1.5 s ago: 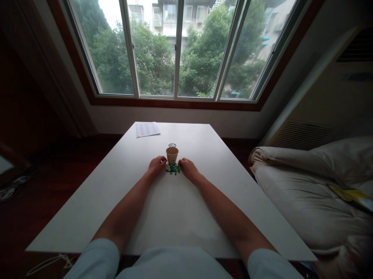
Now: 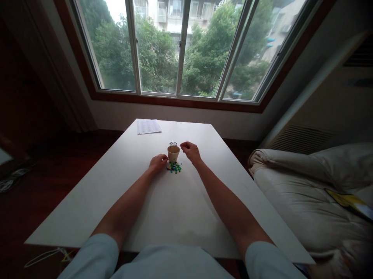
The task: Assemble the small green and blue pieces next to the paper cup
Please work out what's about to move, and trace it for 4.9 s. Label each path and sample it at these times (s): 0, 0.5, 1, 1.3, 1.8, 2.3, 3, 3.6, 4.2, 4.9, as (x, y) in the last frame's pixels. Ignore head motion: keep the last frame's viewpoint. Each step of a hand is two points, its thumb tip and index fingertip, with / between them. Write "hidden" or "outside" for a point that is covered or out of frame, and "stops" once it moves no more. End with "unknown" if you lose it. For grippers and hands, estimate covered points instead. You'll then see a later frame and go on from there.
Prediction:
right hand: (182, 147)/(181, 147) (184, 145)/(181, 144) (184, 164)/(182, 163) (183, 164)/(181, 165) (180, 167)/(178, 164) (182, 164)/(180, 164) (184, 163)/(179, 163) (182, 164)/(181, 164) stops

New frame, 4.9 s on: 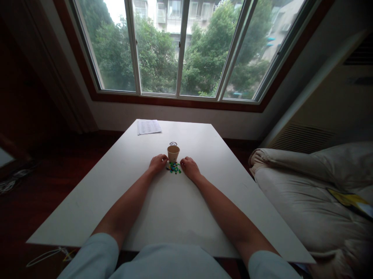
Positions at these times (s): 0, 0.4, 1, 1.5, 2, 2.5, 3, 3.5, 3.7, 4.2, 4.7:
small push pin: hidden hidden (180, 163) (179, 163) (181, 157) (176, 144) hidden hidden hidden hidden hidden
left hand: (166, 160)/(167, 161) (166, 160)/(168, 160) (166, 160)/(167, 160) (166, 160)/(168, 160) (166, 160)/(167, 160) (166, 160)/(167, 160) (166, 160)/(167, 160) (167, 161)/(168, 162) (167, 166)/(169, 165) (166, 170)/(169, 168) (168, 168)/(170, 168)
right hand: (182, 163)/(181, 165) (182, 164)/(180, 165) (182, 164)/(180, 165) (182, 164)/(180, 165) (184, 158)/(181, 159) (180, 145)/(176, 145) (185, 146)/(182, 145) (184, 160)/(181, 159) stops

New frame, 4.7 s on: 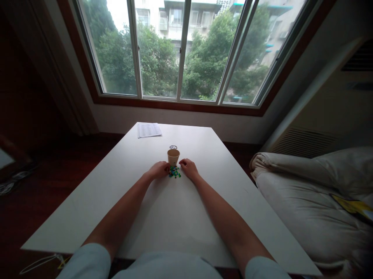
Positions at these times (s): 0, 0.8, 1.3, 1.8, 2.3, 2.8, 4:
left hand: (168, 172)/(169, 171) (167, 172)/(169, 172) (167, 173)/(167, 172) (161, 175)/(167, 172) (159, 176)/(159, 173) (161, 174)/(163, 173) (165, 175)/(169, 174)

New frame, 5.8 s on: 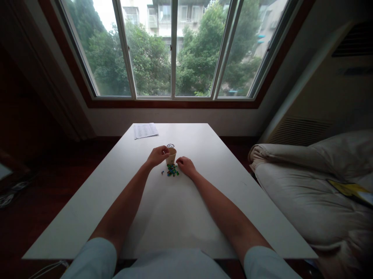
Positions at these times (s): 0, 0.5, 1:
left hand: (169, 154)/(168, 154) (168, 150)/(168, 150) (163, 164)/(163, 166)

